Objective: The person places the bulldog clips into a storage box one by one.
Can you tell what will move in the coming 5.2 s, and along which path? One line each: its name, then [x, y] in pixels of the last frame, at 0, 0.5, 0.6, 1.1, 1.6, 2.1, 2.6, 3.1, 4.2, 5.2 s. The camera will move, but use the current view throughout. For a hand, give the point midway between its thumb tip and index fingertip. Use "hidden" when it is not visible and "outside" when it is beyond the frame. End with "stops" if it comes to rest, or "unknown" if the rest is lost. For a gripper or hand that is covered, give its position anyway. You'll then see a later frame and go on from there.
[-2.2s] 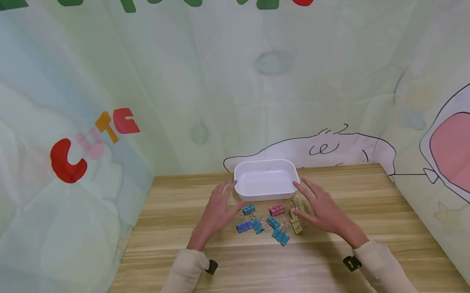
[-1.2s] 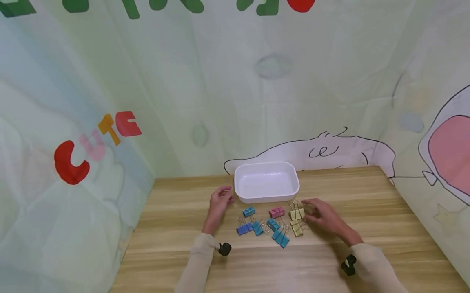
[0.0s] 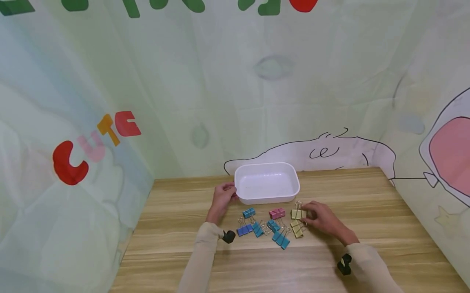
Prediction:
large yellow bulldog clip: [298, 214] [304, 208] [304, 205] [292, 187] [277, 179] [282, 180] stops
small yellow bulldog clip: [297, 230] [297, 230] [297, 230] [297, 230] [297, 230] [297, 230] [297, 230] [297, 230] [297, 227] [287, 195]
right hand: [291, 214] [297, 208] [297, 205] [285, 188] [271, 180] [269, 182] [279, 194] [284, 216] [285, 227] [274, 196]

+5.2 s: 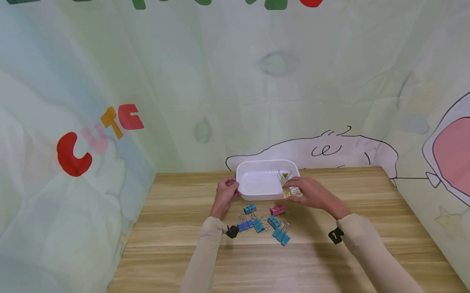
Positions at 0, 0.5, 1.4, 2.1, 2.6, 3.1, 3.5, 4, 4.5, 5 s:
small yellow bulldog clip: [289, 192] [281, 180] [273, 188] stops
large teal bulldog clip: [281, 236] [281, 236] [281, 236] [281, 236] [281, 236] [281, 236] [281, 236] [280, 237] [283, 233] [284, 219]
right hand: [275, 193] [268, 181] [262, 182] [268, 208] [271, 229] [270, 234] [269, 234] [270, 235] [272, 230] [273, 217]

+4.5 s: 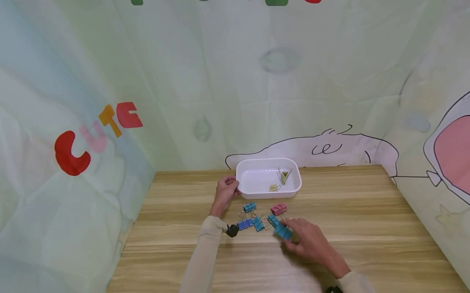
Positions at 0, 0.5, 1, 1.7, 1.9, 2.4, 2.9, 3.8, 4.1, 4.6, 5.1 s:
large teal bulldog clip: [283, 232] [284, 218] [277, 189] [265, 171] [264, 169] [263, 186] stops
right hand: [273, 229] [273, 216] [265, 190] [254, 173] [253, 170] [256, 173] [262, 187] [269, 209] [269, 209] [269, 210] [272, 212]

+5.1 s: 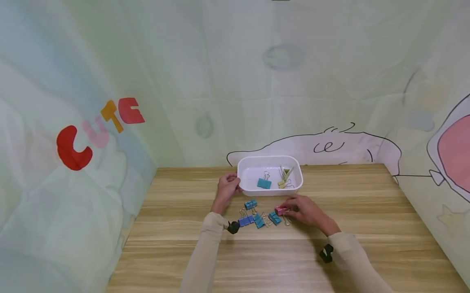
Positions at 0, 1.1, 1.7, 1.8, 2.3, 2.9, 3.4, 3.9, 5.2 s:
pink bulldog clip: [281, 210] [277, 181] [275, 169] [276, 168] [278, 162] [277, 178] stops
right hand: [273, 209] [270, 182] [268, 170] [269, 169] [271, 163] [270, 162] [268, 173] [267, 190] [264, 218]

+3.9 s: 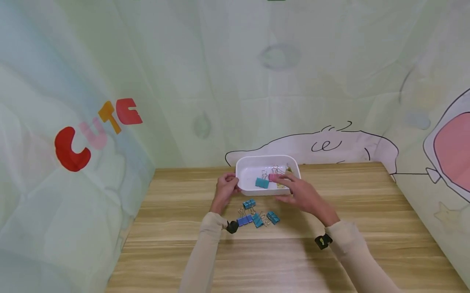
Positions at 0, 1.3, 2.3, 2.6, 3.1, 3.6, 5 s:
small teal bulldog clip: [273, 217] [274, 216] [276, 201] [277, 191] [279, 172] [277, 163] [273, 185]
right hand: [265, 190] [262, 217] [265, 202] [266, 192] [267, 176] [266, 165] [264, 170]

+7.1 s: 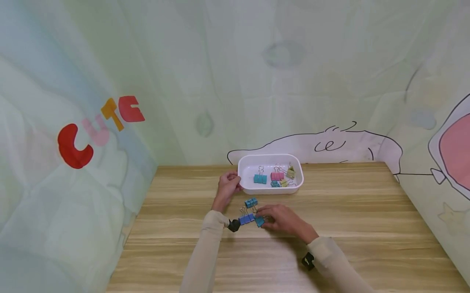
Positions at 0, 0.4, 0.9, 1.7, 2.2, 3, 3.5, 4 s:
small teal bulldog clip: [259, 221] [260, 220] [263, 214] [267, 190] [268, 177] [267, 171] [255, 185] [255, 185]
right hand: [249, 220] [250, 220] [253, 214] [257, 190] [258, 178] [256, 171] [254, 174] [246, 187]

